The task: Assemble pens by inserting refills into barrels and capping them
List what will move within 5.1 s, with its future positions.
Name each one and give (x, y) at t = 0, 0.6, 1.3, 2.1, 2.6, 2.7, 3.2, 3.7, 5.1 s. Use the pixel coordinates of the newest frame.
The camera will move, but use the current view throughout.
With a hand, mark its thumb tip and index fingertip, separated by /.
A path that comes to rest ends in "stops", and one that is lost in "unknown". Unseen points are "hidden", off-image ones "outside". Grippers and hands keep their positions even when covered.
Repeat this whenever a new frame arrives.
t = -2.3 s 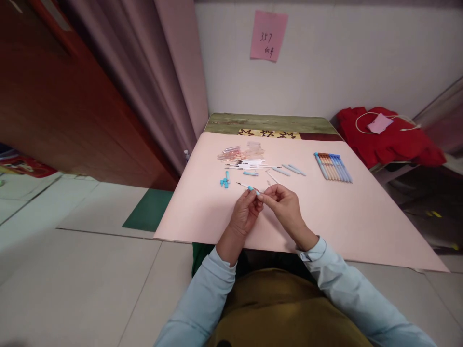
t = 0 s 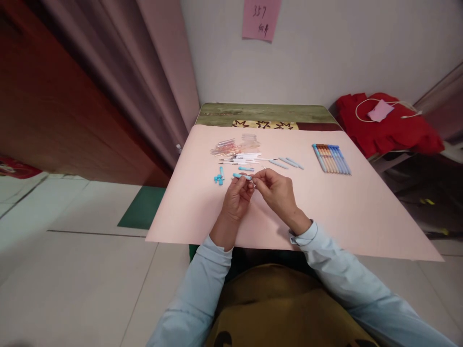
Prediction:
light blue pen front section: (242, 176) (245, 182) (236, 177) (243, 179) (251, 185) (253, 185) (256, 188) (238, 181) (247, 167)
left hand: (246, 177)/(244, 178) (245, 180)/(246, 183) (236, 176)/(238, 177) (246, 178)/(247, 178) (256, 186)/(257, 185) (259, 187)/(258, 185) (262, 191)/(262, 190) (238, 180)/(241, 179) (245, 168)/(249, 165)
right hand: (255, 180)/(254, 180) (255, 182)/(258, 187) (253, 165)/(255, 165) (260, 188)/(261, 189) (264, 192)/(265, 194) (266, 193)/(267, 194) (266, 193)/(272, 195) (284, 182)/(283, 184) (284, 165)/(281, 170)

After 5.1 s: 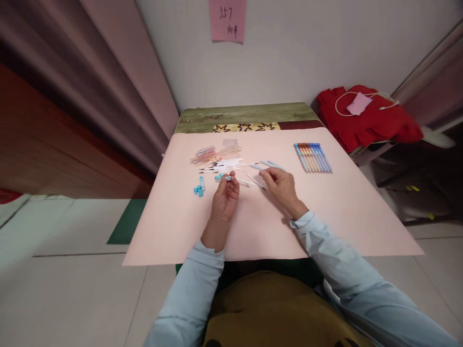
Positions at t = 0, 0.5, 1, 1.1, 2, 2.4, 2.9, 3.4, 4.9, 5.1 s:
light blue pen front section: (225, 178) (215, 176) (223, 175) (226, 177) (221, 179) (215, 179) (223, 179) (220, 178) (224, 178) (226, 179)
white pen refill: (255, 180) (255, 180) (243, 180) (243, 183) (255, 175) (267, 163) (239, 184) stops
pale blue pen barrel: (258, 168) (258, 168) (258, 168) (258, 168) (258, 168) (258, 168) (255, 184) (258, 190) (252, 195) (249, 195)
left hand: (225, 179)/(227, 176) (215, 176)/(218, 172) (223, 176)/(226, 174) (227, 177)/(230, 176) (223, 179)/(224, 173) (214, 178)/(214, 170) (222, 179)/(224, 174) (217, 179)/(219, 176) (222, 179)/(224, 177) (227, 180)/(230, 179)
right hand: (262, 173)/(261, 178) (268, 172)/(267, 172) (252, 185)/(248, 177) (249, 189)/(246, 181) (267, 184)/(268, 186) (274, 176)/(272, 183) (254, 184)/(255, 188) (267, 193)/(267, 191) (261, 199)/(261, 201) (259, 198)/(258, 202)

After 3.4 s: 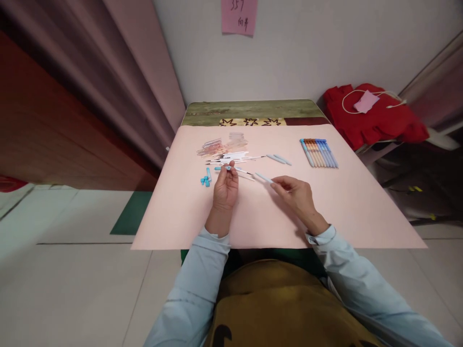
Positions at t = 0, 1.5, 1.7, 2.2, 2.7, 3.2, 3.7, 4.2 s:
white pen refill: (243, 172) (244, 174) (245, 174) (254, 168) (243, 176) (247, 176) hidden hidden
pale blue pen barrel: (265, 179) (261, 183) (258, 182) (258, 182) (254, 186) (260, 184) (260, 185) (265, 183)
left hand: (224, 169)/(226, 166) (228, 169)/(231, 167) (234, 170)/(237, 168) (237, 170)/(239, 171) (227, 170)/(232, 168) (237, 169)/(239, 171) (247, 172)/(247, 174) (246, 175)/(248, 173)
right hand: (274, 183)/(272, 183) (268, 188)/(267, 192) (266, 187)/(265, 191) (261, 189)/(260, 191) (262, 195)/(263, 192) (270, 193)/(270, 190) (271, 194)/(269, 193) (274, 189)/(273, 186)

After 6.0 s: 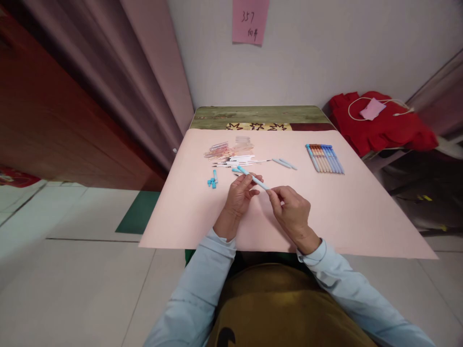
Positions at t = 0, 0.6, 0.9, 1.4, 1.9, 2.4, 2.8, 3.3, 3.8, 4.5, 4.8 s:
light blue pen front section: (244, 172) (241, 172) (247, 173) (249, 172) (254, 176) (258, 179) (279, 174) (279, 174) (276, 175) (258, 189) (257, 188)
pale blue pen barrel: (262, 185) (264, 184) (267, 185) (266, 186) (271, 188) (274, 198) (287, 191) (286, 188) (284, 189) (273, 204) (274, 204)
blue pen cap: (210, 182) (210, 182) (210, 182) (210, 182) (210, 182) (210, 182) (210, 183) (211, 184) (202, 186) (247, 181) (249, 181)
left hand: (252, 175)/(254, 176) (253, 175)/(253, 176) (257, 175)/(258, 178) (259, 177)/(259, 180) (265, 181)/(265, 186) (271, 186)/(265, 194) (221, 179)/(219, 175) (208, 189)/(212, 180) (208, 186)/(200, 184) (247, 178)/(248, 173) (249, 177)/(250, 171)
right hand: (270, 191)/(272, 196) (268, 188)/(272, 191) (274, 185)/(269, 196) (273, 186)/(270, 201) (271, 196)/(272, 199) (271, 202)/(268, 210) (283, 191)/(281, 192) (284, 190)/(282, 190) (283, 192)/(281, 191) (274, 208)/(271, 205) (274, 208)/(272, 206)

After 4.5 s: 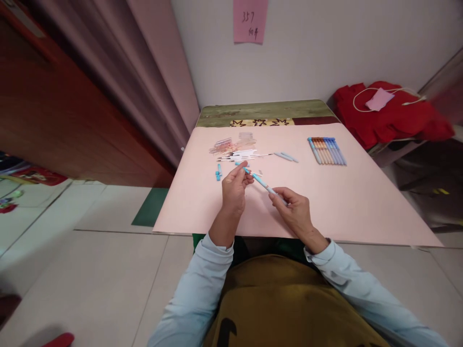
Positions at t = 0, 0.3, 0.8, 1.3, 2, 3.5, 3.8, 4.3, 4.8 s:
light blue pen front section: (258, 179) (257, 178) (260, 176) (265, 179) (274, 169) (308, 143) (310, 148) stops
pale blue pen barrel: (271, 191) (271, 191) (273, 188) (274, 189) (282, 177) (311, 150) (312, 152) (313, 157) (313, 157)
blue pen cap: (247, 171) (249, 171) (254, 170) (261, 171) (272, 159) (307, 136) (307, 140) stops
left hand: (246, 167)/(248, 163) (248, 167)/(249, 162) (253, 166)/(254, 158) (263, 168)/(259, 167) (278, 156)/(273, 155) (258, 177)/(260, 178) (257, 179)/(261, 179) (244, 171)/(244, 171) (221, 181)/(214, 170)
right hand: (272, 196)/(270, 194) (272, 196)/(271, 194) (274, 193)/(273, 192) (275, 194)/(278, 196) (283, 183)/(284, 184) (309, 149)/(311, 151) (302, 146)/(304, 151) (271, 169)/(273, 174) (271, 170)/(273, 174)

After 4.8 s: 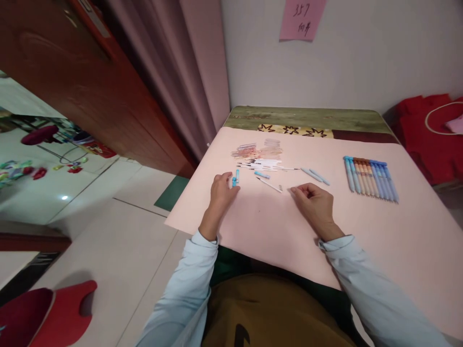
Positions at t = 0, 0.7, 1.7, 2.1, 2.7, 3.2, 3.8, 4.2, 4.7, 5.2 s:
light blue pen front section: (237, 174) (237, 171) (257, 195) (258, 193) (257, 192) (257, 192) (258, 191) (259, 192) (256, 189) (258, 194)
left hand: (237, 188)/(232, 175) (243, 174)/(236, 177) (255, 190)/(259, 193) (256, 189)/(260, 192) (256, 189)/(259, 191) (256, 189)/(259, 191) (258, 192)/(259, 191) (260, 193)/(261, 191) (256, 189)/(258, 190) (260, 195)/(261, 193)
right hand: (294, 189)/(296, 194) (296, 187)/(297, 192) (276, 176)/(275, 176) (273, 180)/(274, 180) (261, 170)/(259, 170) (269, 171)/(268, 172) (293, 183)/(293, 179) (299, 184)/(297, 184) (270, 202)/(271, 204) (263, 200)/(269, 205)

